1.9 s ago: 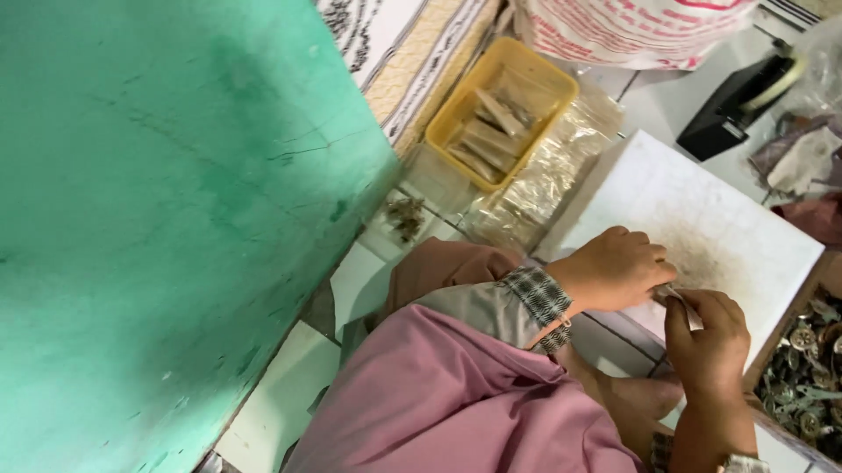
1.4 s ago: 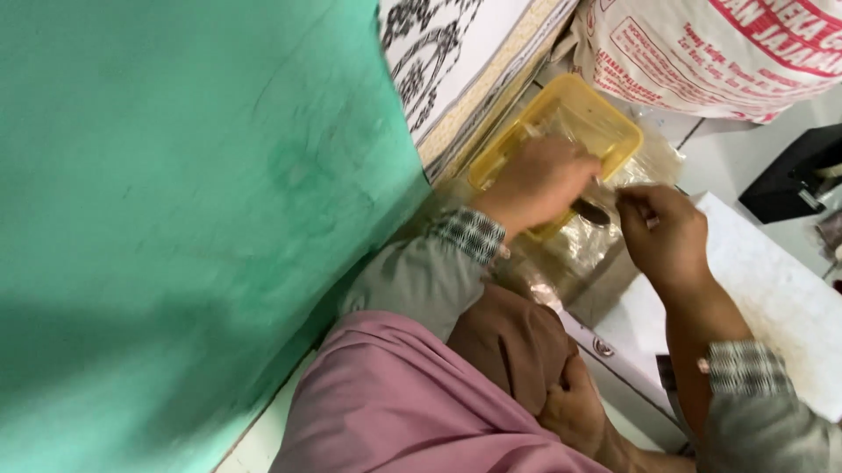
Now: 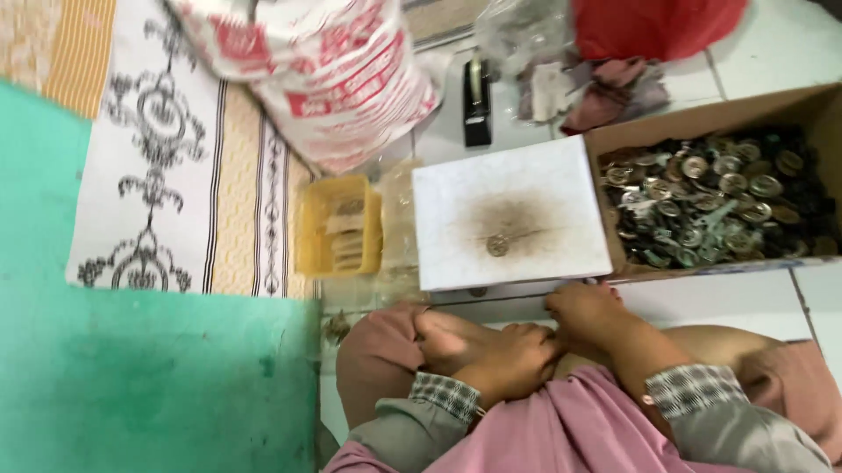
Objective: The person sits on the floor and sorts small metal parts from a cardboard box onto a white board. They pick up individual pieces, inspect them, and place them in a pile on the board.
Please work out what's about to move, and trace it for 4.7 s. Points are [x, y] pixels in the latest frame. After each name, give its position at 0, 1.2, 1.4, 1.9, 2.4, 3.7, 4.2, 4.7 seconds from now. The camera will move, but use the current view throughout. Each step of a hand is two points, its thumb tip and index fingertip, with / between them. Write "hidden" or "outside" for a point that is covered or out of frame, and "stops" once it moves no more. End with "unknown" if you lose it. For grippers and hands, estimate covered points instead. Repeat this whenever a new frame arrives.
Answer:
dark red cloth rag: [604, 92] [578, 99] [558, 180] [535, 342] [531, 312] [540, 311] [554, 248] [596, 94]
left hand: [558, 363]/[564, 349] [567, 254]/[573, 258] [541, 231]/[559, 227] [528, 337]/[547, 310] [552, 343]/[558, 301] [581, 335]/[590, 308] unknown
right hand: [560, 334]/[560, 321] [592, 94]/[594, 92] [595, 209]/[593, 203] [564, 371]/[534, 326] [603, 366]/[579, 326] [564, 315]/[559, 295] [586, 242]/[580, 238] [584, 144]/[588, 132]

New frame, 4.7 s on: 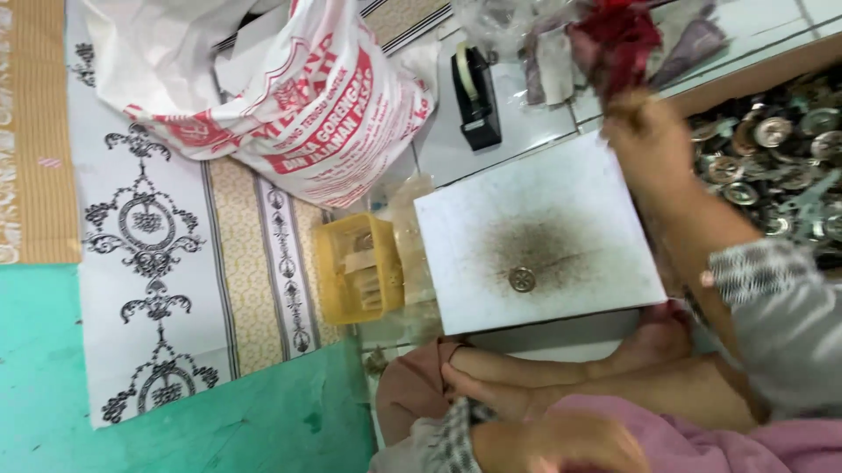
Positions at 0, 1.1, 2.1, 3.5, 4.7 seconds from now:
left hand: outside [692, 312]/[708, 278] [686, 295]/[701, 269] [692, 302]/[693, 266] [573, 282]/[571, 258]
right hand: [607, 127]/[610, 111] [677, 236]/[661, 232] outside/[841, 162] [837, 210]/[837, 214] [590, 251]/[594, 242]

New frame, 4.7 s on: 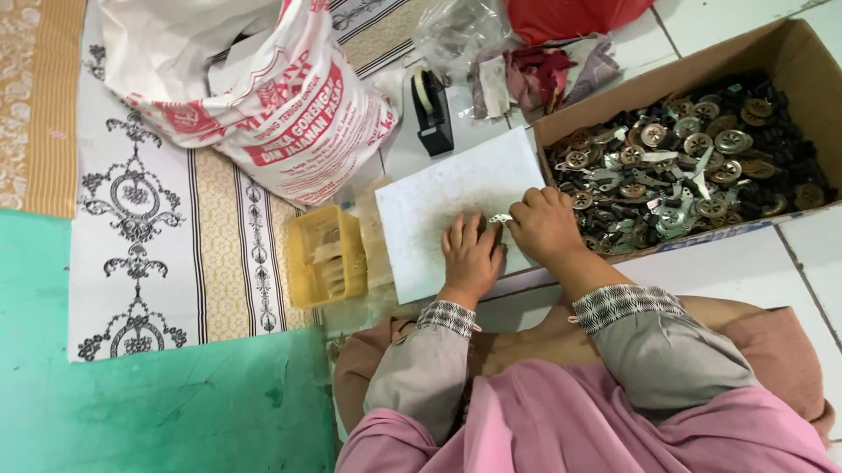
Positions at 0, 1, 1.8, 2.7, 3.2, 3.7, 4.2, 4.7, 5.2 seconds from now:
flat silver metal plate: hidden hidden hidden hidden hidden hidden hidden [595, 206] [488, 252]
left hand: [500, 244]/[498, 225] [618, 229]/[615, 216] [471, 237]/[477, 229] [466, 251]/[462, 240] [589, 238]/[591, 218] [656, 234]/[645, 241] [661, 231]/[649, 232] [605, 218]/[600, 188] [478, 261]/[474, 255]
right hand: [513, 221]/[517, 214] [640, 192]/[646, 168] [494, 234]/[486, 226] [478, 239]/[482, 236] [648, 187]/[637, 168] [705, 195]/[697, 197] [702, 201]/[697, 196] [610, 199]/[607, 192] [487, 264]/[477, 247]

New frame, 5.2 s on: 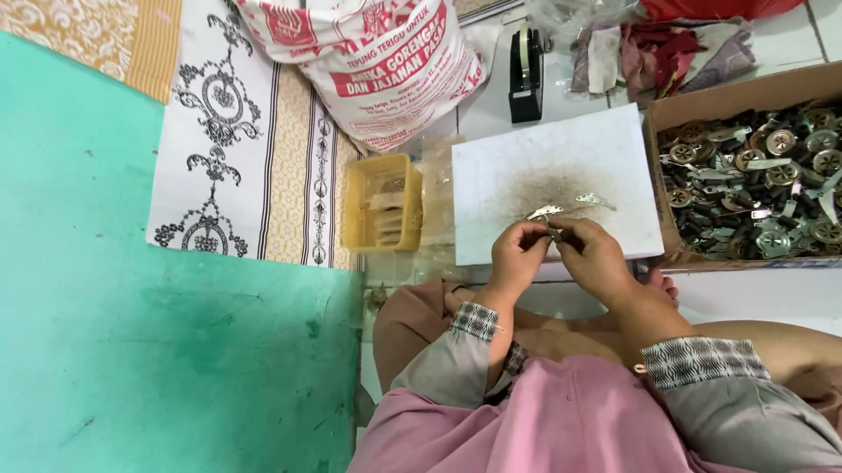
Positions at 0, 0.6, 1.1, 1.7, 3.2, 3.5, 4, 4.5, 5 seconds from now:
left hand: [549, 238]/[547, 230] [570, 232]/[569, 217] [768, 241]/[758, 239] [768, 238]/[748, 238] [539, 208]/[538, 204] [545, 210]/[545, 203] [701, 233]/[707, 222] [684, 254]/[688, 243] [682, 255]/[686, 242]
right hand: [559, 242]/[553, 222] [575, 227]/[568, 222] outside [835, 210]/[836, 194] [570, 208]/[561, 205] [584, 207]/[574, 202] [753, 196]/[746, 183] [697, 203]/[686, 188] [700, 194]/[703, 194]

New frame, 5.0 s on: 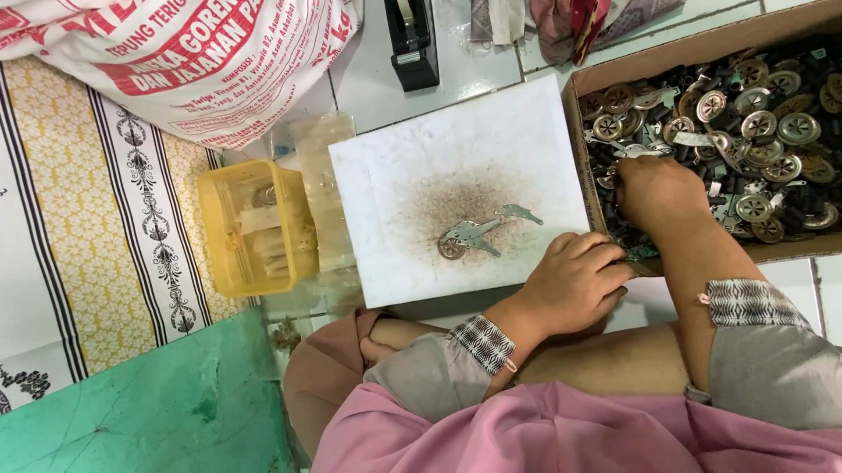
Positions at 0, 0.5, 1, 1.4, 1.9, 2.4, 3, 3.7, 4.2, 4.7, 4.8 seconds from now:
right hand: [630, 186]/[632, 182] [619, 191]/[622, 187] [612, 192]/[614, 181] [608, 193]/[616, 183] [606, 194]/[618, 182] [606, 194]/[617, 181] [606, 193]/[614, 178] stops

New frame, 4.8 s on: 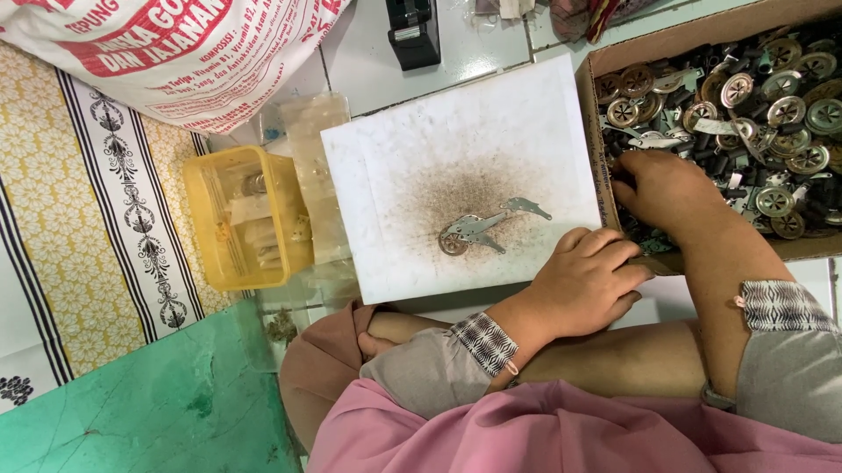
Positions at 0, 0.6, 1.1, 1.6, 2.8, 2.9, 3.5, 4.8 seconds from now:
small shiny metal lever: hidden hidden [634, 164] [622, 192] [464, 237] stops
left hand: [636, 291]/[641, 275] [635, 290]/[639, 278] [636, 288]/[646, 269] [533, 236]/[533, 213] [632, 285]/[645, 269] [662, 252]/[677, 235] [650, 191]/[660, 169] [677, 253]/[693, 229]
right hand: [617, 185]/[621, 169] [617, 184]/[621, 171] [634, 171]/[645, 159] [609, 198]/[608, 181] [665, 156]/[667, 134] [662, 164]/[666, 150] [672, 169]/[657, 164] [699, 124]/[695, 112]

